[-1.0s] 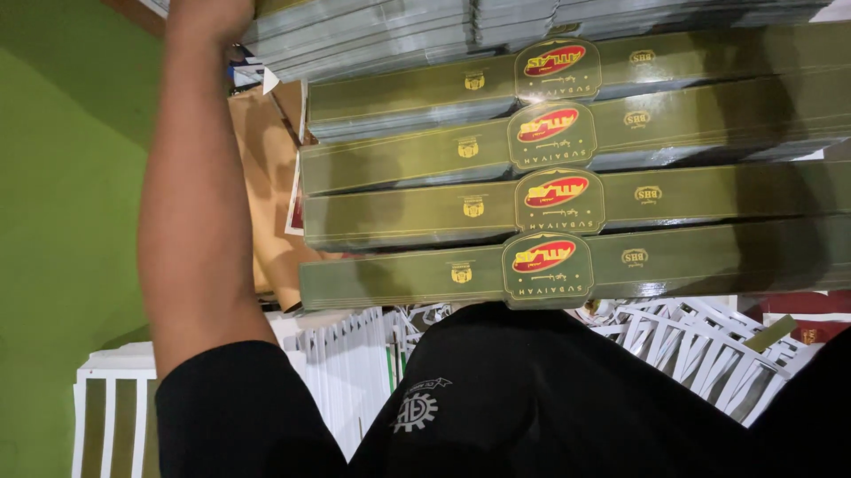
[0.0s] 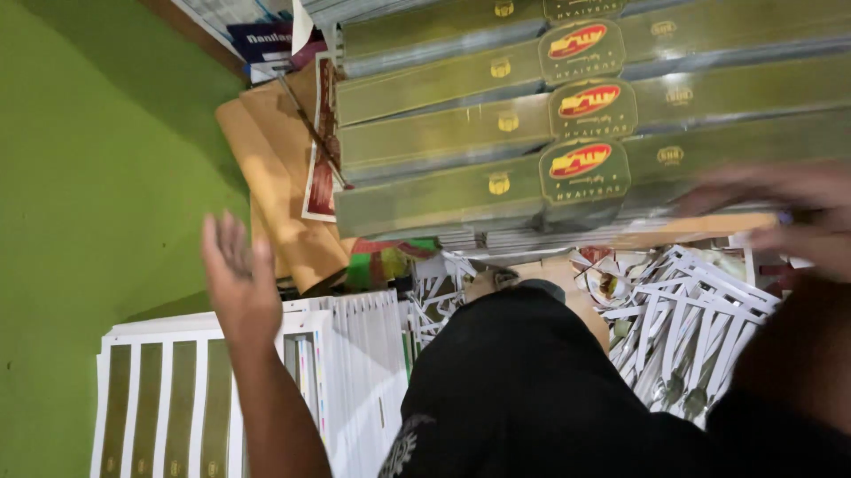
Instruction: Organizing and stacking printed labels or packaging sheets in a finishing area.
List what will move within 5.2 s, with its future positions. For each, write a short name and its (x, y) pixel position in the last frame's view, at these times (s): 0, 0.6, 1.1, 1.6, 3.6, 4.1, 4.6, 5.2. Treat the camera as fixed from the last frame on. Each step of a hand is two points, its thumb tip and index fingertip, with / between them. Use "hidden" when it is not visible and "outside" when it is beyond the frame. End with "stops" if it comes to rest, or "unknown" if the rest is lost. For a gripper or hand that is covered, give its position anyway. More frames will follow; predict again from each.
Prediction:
left hand: (261, 246)/(206, 218) outside outside outside (269, 376)/(274, 376) unknown
right hand: (686, 267)/(647, 204) outside/(348, 442) (288, 432)/(288, 408) (259, 303)/(270, 300) unknown

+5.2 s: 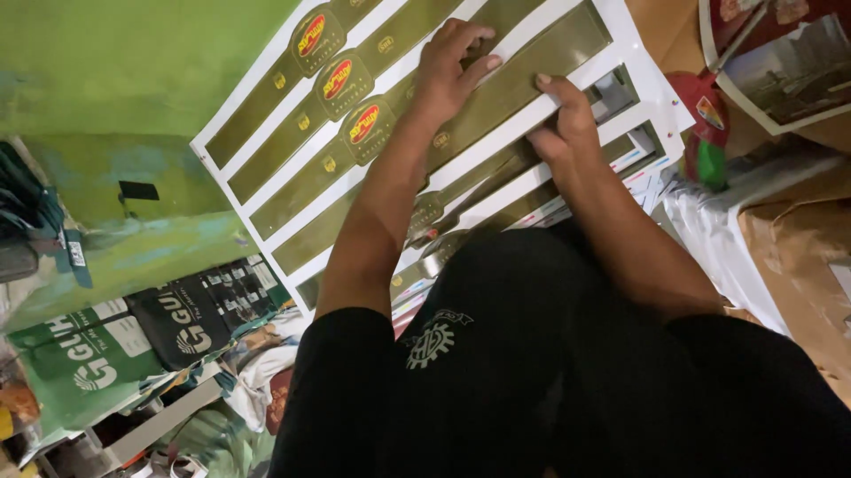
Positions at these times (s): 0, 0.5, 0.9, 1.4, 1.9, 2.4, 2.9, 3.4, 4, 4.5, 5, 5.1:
bundle of olive-green label strips: (432, 150) (432, 150) (432, 150) (432, 150) (432, 150) (400, 182) (403, 177) (400, 168) (407, 169) (413, 170) (394, 181) (387, 182)
stack of white die-cut sheets with green labels: (399, 146) (399, 146) (399, 146) (399, 146) (396, 131) (386, 123) (383, 125) (382, 129) (386, 134) (390, 146) (399, 162) (399, 162)
left hand: (499, 61)/(491, 32) (503, 63)/(488, 26) (528, 40)/(499, 56) (570, 27)/(520, 64) (561, 25)/(515, 71) (561, 43)/(505, 94) (564, 107)/(546, 36) (524, 104)/(528, 76) (512, 106)/(520, 80) (461, 106)/(463, 45) (485, 102)/(452, 81) (498, 79)/(491, 77)
right hand: (544, 74)/(530, 65) (528, 88)/(519, 77) (529, 101)/(520, 94) (506, 159)/(498, 148) outside/(616, 23) (638, 12)/(629, 52) outside/(628, 31) (618, 18)/(612, 48) (615, 31)/(611, 66) (644, 18)/(636, 45) (429, 172)/(441, 123) (443, 134)/(452, 106)

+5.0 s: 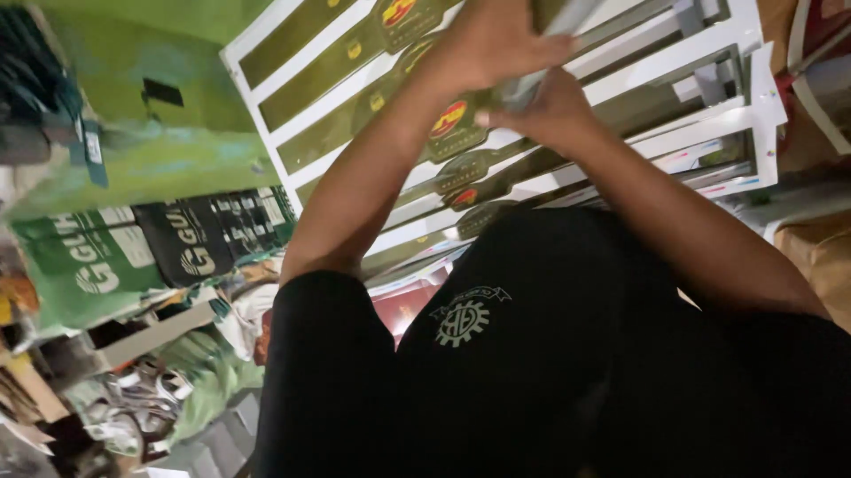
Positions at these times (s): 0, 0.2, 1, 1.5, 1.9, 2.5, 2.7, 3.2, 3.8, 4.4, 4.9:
bundle of olive-green label strips: (456, 123) (414, 143) (243, 167) (285, 160) (356, 157) (323, 215) (275, 246) (236, 238) (230, 226) (301, 173) (253, 205)
left hand: (572, 51)/(535, 23) (599, 24)/(580, 25) unknown
right hand: (489, 122)/(511, 69) (510, 83)/(526, 53) (492, 139)/(494, 101) (423, 82)/(435, 48) (484, 167)/(490, 117) (433, 116)/(441, 97) (432, 124)/(440, 99) (432, 117)/(441, 99) (440, 113)/(453, 91) (477, 118)/(490, 92) (457, 141)/(480, 93)

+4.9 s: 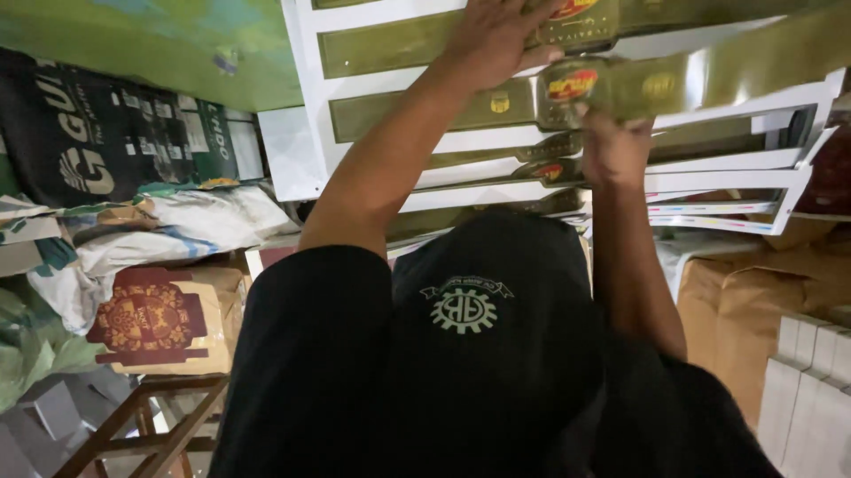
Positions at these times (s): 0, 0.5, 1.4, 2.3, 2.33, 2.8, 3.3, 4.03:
bundle of olive-green label strips: (574, 90) (579, 94) (581, 92) (572, 120) (572, 134) (581, 118) (584, 98) (583, 82)
left hand: (557, 58)/outside (558, 59)/outside (582, 49)/(530, 67) (586, 42)/(531, 56) (586, 40)/(533, 53) (558, 15)/(542, 23) unknown
right hand: (587, 109)/(622, 67) (580, 119)/(611, 74) (598, 104)/(621, 63) (582, 147)/(608, 95) (582, 157)/(606, 106) (591, 142)/(623, 84) (594, 123)/(628, 74) (626, 121)/(618, 135)

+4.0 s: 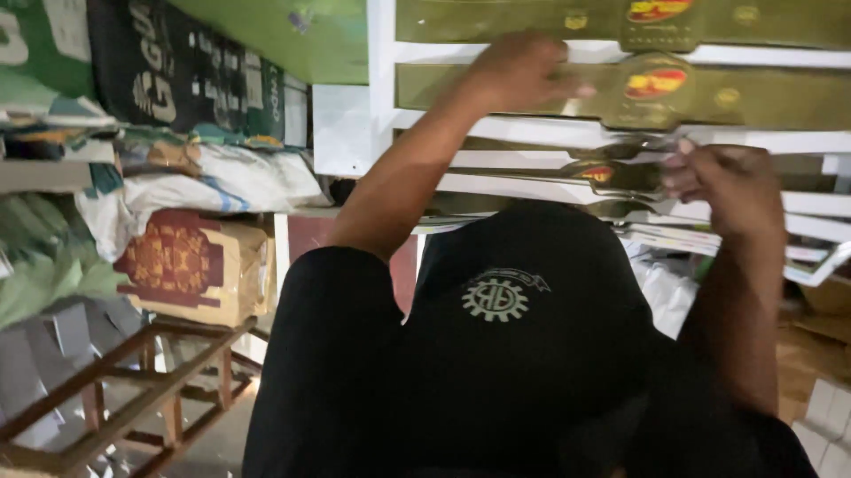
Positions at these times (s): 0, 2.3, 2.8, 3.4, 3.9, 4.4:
bundle of olive-green label strips: (656, 90) (631, 105) (632, 121) (655, 97) outside outside
left hand: (589, 91)/(553, 75) (443, 42)/(426, 39) (462, 176)/(454, 146) (451, 130)/(430, 96) (474, 20)/outside (598, 15)/outside
right hand: (695, 134)/(681, 151) (487, 189)/(528, 144) (568, 164)/(575, 83) (723, 121)/(766, 87) (711, 15)/outside (687, 21)/outside

